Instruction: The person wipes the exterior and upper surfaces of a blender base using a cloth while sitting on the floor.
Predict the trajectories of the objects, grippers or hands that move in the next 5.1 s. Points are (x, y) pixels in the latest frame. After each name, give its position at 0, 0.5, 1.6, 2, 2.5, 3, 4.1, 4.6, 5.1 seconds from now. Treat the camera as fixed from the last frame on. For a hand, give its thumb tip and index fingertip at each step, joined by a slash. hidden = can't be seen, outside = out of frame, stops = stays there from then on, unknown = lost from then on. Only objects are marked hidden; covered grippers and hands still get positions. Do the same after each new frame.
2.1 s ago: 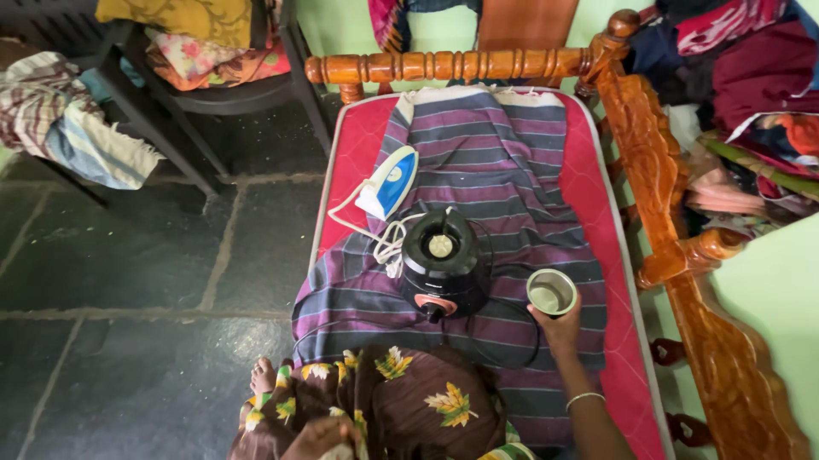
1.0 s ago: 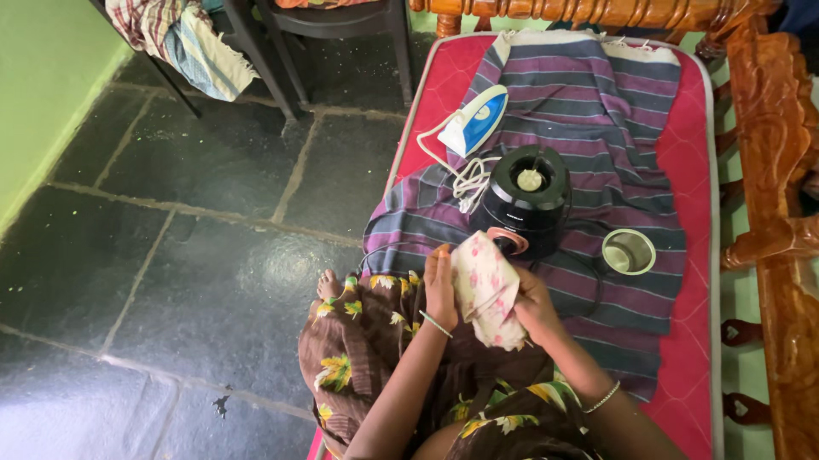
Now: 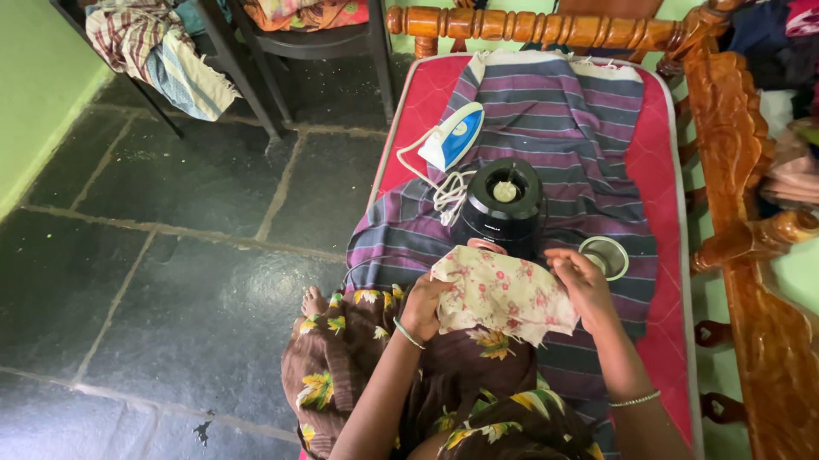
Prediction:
white and pink floral cloth: (503, 294) (490, 285) (532, 302) (594, 303) (590, 315) (620, 298) (560, 282) (505, 268) (546, 258)
left hand: (454, 284)/(464, 264) (479, 273)/(492, 264) (533, 301)/(533, 270) (506, 220)/(503, 194) (513, 207)/(499, 175) (512, 207)/(499, 175) (537, 182)/(513, 149) (487, 182)/(504, 160) (468, 195)/(482, 174)
right hand: (556, 263)/(548, 257) (473, 327)/(491, 271) (539, 274)/(535, 256) (589, 256)/(589, 253) (579, 255)/(580, 257) (622, 251)/(616, 242) (564, 238)/(570, 219) (529, 230)/(529, 228) (505, 225)/(505, 218)

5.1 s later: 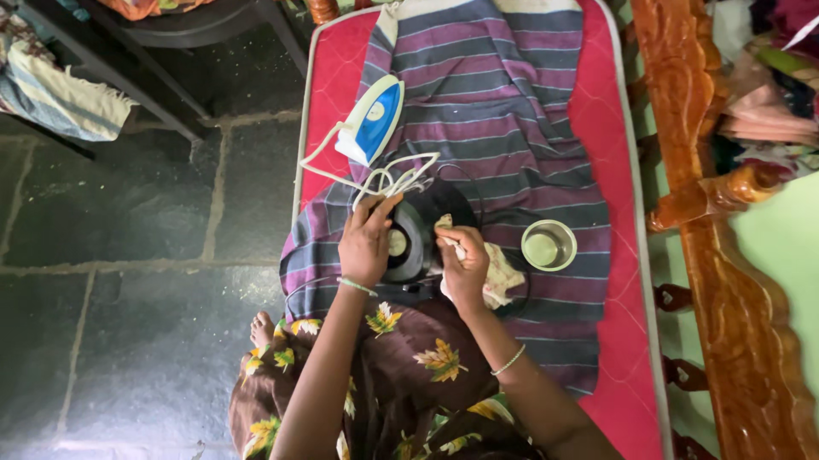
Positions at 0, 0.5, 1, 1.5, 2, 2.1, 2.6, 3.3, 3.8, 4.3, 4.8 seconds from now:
black blender base: (425, 233) (401, 262) (402, 269) (398, 272) (398, 275) (399, 276) (397, 274) (398, 274) (403, 271) (402, 267) (400, 259)
white and pink floral cloth: (493, 271) (478, 278) (482, 285) (461, 291) (482, 286) (482, 287) (473, 290) (474, 267) (444, 312) (453, 302) (456, 299)
left hand: (387, 223)/(396, 195) (354, 279)/(333, 248) (358, 296)/(343, 269) (356, 305)/(341, 271) (357, 308)/(345, 275) (357, 308)/(344, 275) (356, 307)/(340, 274) (358, 304)/(345, 271) (357, 303)/(343, 269) (357, 297)/(345, 263) (354, 274)/(342, 245)
right hand: (441, 241)/(439, 233) (417, 259)/(419, 242) (438, 219)/(431, 206) (392, 268)/(374, 252) (440, 226)/(428, 210) (452, 241)/(438, 216) (426, 255)/(409, 237) (424, 255)/(405, 243) (401, 308)/(390, 299) (399, 293)/(383, 289) (410, 262)/(390, 249)

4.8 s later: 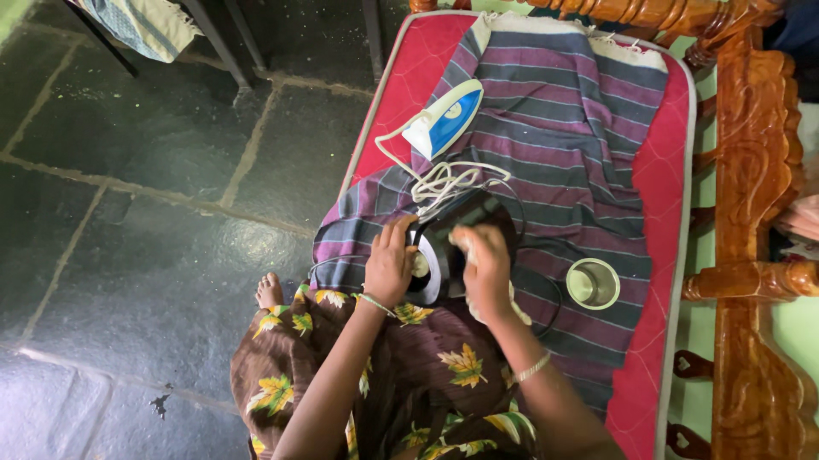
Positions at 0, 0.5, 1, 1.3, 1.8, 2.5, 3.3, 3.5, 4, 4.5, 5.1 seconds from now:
black blender base: (458, 247) (453, 247) (453, 252) (449, 245) (453, 246) (459, 232) (476, 224) (480, 218) (481, 213) (481, 217) (478, 211)
white and pink floral cloth: (511, 302) (501, 303) (485, 302) (491, 291) (497, 305) (459, 295) (507, 296) (512, 303) (491, 272) (483, 298) (510, 280)
left hand: (414, 248)/(412, 216) (409, 250)/(408, 220) (407, 248)/(406, 218) (400, 239)/(396, 213) (412, 229)/(410, 202) (417, 212)/(417, 185) (455, 184)/(450, 164) (481, 174)/(471, 153) (484, 172)/(474, 152) (484, 173)/(471, 157) (481, 166)/(469, 148)
right hand: (472, 253)/(459, 234) (503, 218)/(504, 199) (495, 271)/(502, 252) (474, 247)/(465, 227) (509, 234)/(506, 219) (460, 252)/(460, 242) (459, 261)/(447, 245) (450, 273)/(437, 262) (508, 235)/(513, 222) (488, 275)/(480, 264) (532, 231)/(532, 223)

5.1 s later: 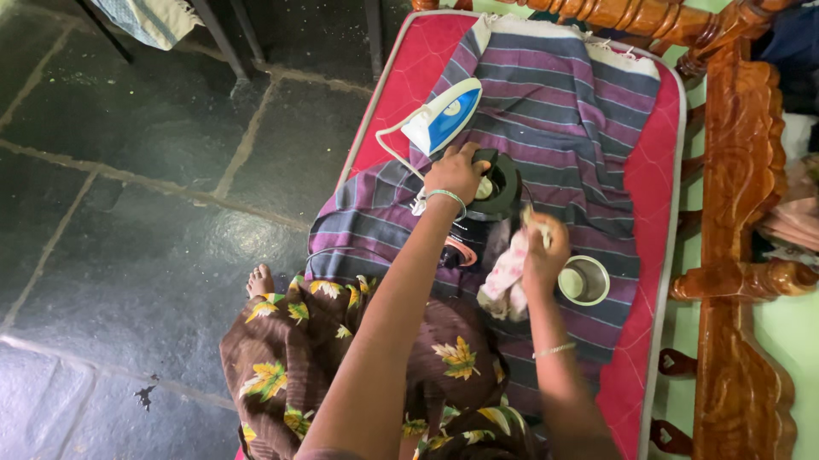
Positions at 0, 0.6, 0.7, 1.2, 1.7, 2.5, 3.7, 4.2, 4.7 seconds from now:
white and pink floral cloth: (508, 275) (493, 290) (491, 289) (491, 266) (516, 281) (524, 269) (520, 280) (491, 301) (483, 290)
left hand: (486, 163)/(475, 146) (483, 155)/(472, 141) (483, 156)/(472, 142) (485, 152)/(471, 139) (483, 158)/(469, 144) (481, 152)/(469, 140) (493, 169)/(478, 155) (454, 249)/(440, 228) (488, 292)/(482, 267)
right hand: (532, 229)/(532, 221) (499, 276)/(495, 262) (495, 278)/(488, 263) (488, 229)/(478, 213) (480, 286)/(469, 275) (497, 276)/(482, 261) (493, 280)/(485, 267) (500, 274)/(503, 264) (494, 272)/(488, 265)

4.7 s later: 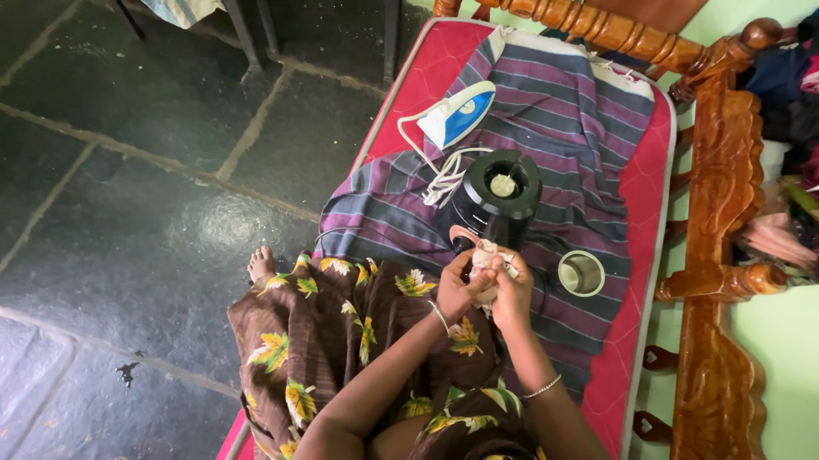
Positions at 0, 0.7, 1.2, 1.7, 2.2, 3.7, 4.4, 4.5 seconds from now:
white and pink floral cloth: (486, 273) (554, 322) (559, 344) (576, 333) (562, 334) (521, 274) (536, 226) (537, 228)
left hand: (492, 274)/(487, 252) (522, 339)/(518, 307) (511, 351)/(515, 326) (511, 345)/(511, 326) (513, 346)/(514, 325) (473, 209)/(469, 198) (498, 191)/(472, 156) (500, 194)/(472, 169)
right hand: (497, 257)/(491, 251) (583, 265)/(599, 256) (571, 267)/(570, 269) (599, 271)/(600, 262) (595, 270)/(594, 265) (538, 231)/(538, 221) (460, 222)/(457, 214) (462, 224)/(459, 218)

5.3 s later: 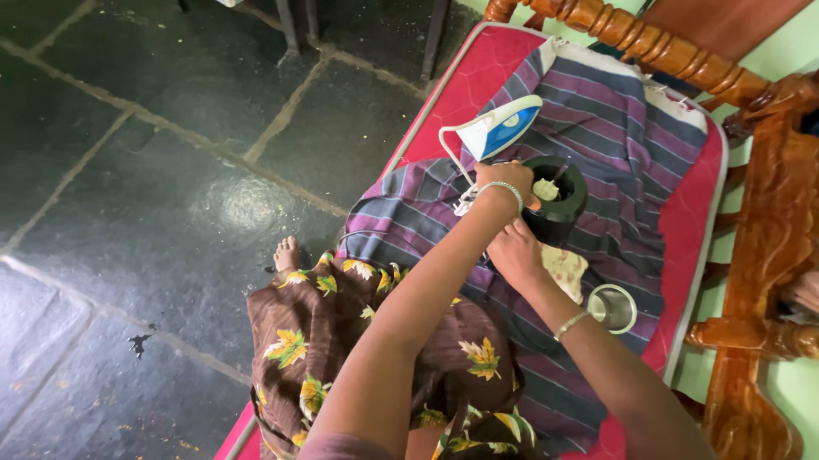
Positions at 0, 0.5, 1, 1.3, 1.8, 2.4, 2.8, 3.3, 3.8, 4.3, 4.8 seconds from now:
black blender base: (540, 207) (538, 213) (542, 209) (541, 209) (538, 214) (535, 219) (544, 225) (534, 227) (527, 228) (534, 229) (536, 230)
white and pink floral cloth: (561, 271) (533, 272) (538, 269) (544, 284) (559, 298) (558, 293) (526, 309) (507, 303) (441, 281) (437, 271) (442, 280)
left hand: (537, 209)/(519, 184) (533, 220)/(524, 195) (538, 216)/(521, 184) (541, 205)/(514, 160) (536, 201)/(511, 159) (536, 207)/(514, 154) (523, 224)/(507, 179) (506, 292)/(509, 286) (455, 250)/(442, 236) (497, 254)/(500, 252) (481, 259)/(475, 256)
right hand: (492, 239)/(490, 227) (466, 207)/(475, 192) (471, 237)/(474, 229) (523, 260)/(513, 239) (517, 282)/(515, 260) (513, 304)/(499, 281) (536, 288)/(536, 270) (509, 292)/(512, 274) (554, 191)/(575, 170) (557, 190)/(570, 176) (559, 189)/(571, 176)

